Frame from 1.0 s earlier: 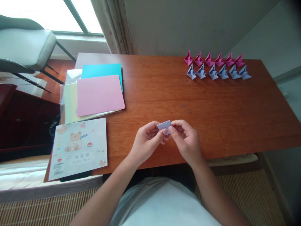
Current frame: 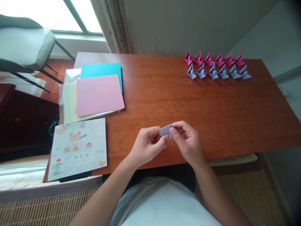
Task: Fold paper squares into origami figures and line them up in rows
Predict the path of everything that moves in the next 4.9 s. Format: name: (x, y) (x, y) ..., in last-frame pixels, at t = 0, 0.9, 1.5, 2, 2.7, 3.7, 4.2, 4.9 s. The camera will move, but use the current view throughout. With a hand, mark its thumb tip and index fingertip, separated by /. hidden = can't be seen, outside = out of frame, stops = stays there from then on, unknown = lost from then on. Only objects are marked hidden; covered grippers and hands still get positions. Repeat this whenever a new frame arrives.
left hand: (171, 136)/(164, 146) (170, 131)/(166, 139) (168, 128)/(166, 138) (171, 136)/(166, 139) (171, 132)/(170, 136) (168, 128)/(168, 132) stops
right hand: (171, 129)/(169, 131) (168, 131)/(167, 138) (168, 131)/(168, 132) (170, 128)/(169, 128) (170, 126)/(170, 130) (168, 138)/(164, 130) (167, 138)/(164, 132) (170, 139)/(164, 139)

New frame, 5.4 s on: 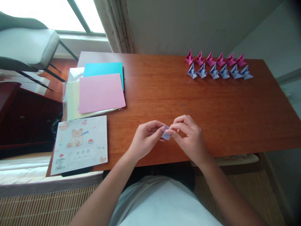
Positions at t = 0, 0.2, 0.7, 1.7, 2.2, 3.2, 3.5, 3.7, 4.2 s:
lavender origami paper boat: (166, 132) (167, 131) (165, 131) (168, 132) (166, 130) (166, 129) (169, 124) (170, 122) (162, 128)
left hand: (169, 129)/(169, 132) (169, 130)/(171, 131) (169, 131)/(169, 129) (170, 130)/(166, 139) (166, 127)/(165, 136) (165, 126)/(165, 134) (161, 124)/(161, 121) (163, 126)/(166, 123) (165, 125)/(163, 128)
right hand: (168, 130)/(169, 133) (168, 128)/(171, 132) (166, 128)/(168, 129) (169, 133)/(168, 131) (168, 130)/(169, 129) (168, 130)/(167, 129) (171, 126)/(170, 126) (172, 126)/(171, 123) (173, 136)/(163, 130)

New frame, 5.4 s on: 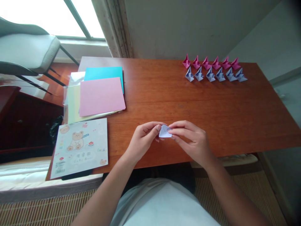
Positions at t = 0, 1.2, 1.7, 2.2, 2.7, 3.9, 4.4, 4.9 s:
lavender origami paper boat: (165, 131) (165, 133) (165, 132) (164, 130) (164, 128) (163, 125) (165, 126) (164, 127)
right hand: (173, 135)/(168, 135) (168, 132)/(171, 134) (167, 130)/(170, 133) (166, 129)/(168, 132) (169, 128)/(168, 129) (166, 128)/(163, 123) (166, 128)/(163, 128) (166, 128)/(163, 131)

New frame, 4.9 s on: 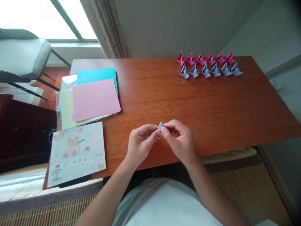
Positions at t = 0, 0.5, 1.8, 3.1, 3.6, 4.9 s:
lavender origami paper boat: (161, 127) (164, 131) (162, 129) (163, 130) (166, 133) (172, 135)
left hand: (164, 132)/(162, 133) (166, 134)/(165, 134) (164, 131)/(163, 134) (168, 136)/(164, 135) (168, 137)/(164, 142) (169, 138)/(167, 141)
right hand: (162, 128)/(160, 131) (163, 127)/(163, 131) (164, 132)/(163, 134) (167, 128)/(168, 134) (170, 135)/(170, 138) (170, 137)/(171, 140)

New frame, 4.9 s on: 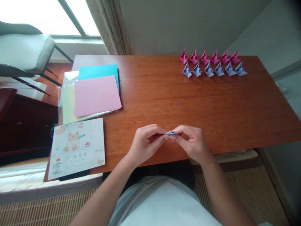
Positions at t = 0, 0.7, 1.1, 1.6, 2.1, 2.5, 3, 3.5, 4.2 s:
lavender origami paper boat: (172, 133) (165, 127) (162, 130) (164, 128) (166, 128) (165, 128) (165, 130) (166, 129) (168, 126)
left hand: (168, 137)/(167, 140) (163, 131)/(160, 132) (166, 133)/(164, 134) (164, 131)/(165, 127) (161, 131)/(166, 130) (160, 129)/(164, 128) (163, 131)/(166, 132) (161, 131)/(166, 131) (157, 127)/(157, 127)
right hand: (169, 136)/(170, 139) (170, 130)/(169, 134) (167, 132)/(166, 134) (170, 131)/(168, 133) (170, 130)/(167, 130) (169, 131)/(166, 129) (169, 132)/(166, 132) (172, 131)/(168, 132) (183, 128)/(182, 130)

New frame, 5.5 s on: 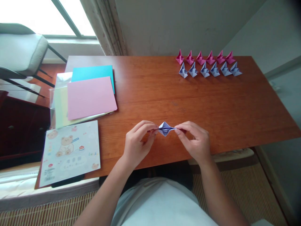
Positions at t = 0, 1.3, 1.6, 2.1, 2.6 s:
left hand: (155, 131)/(159, 130) (151, 127)/(155, 126) stops
right hand: (177, 130)/(175, 131) (172, 129)/(171, 131) (172, 131)/(170, 131) stops

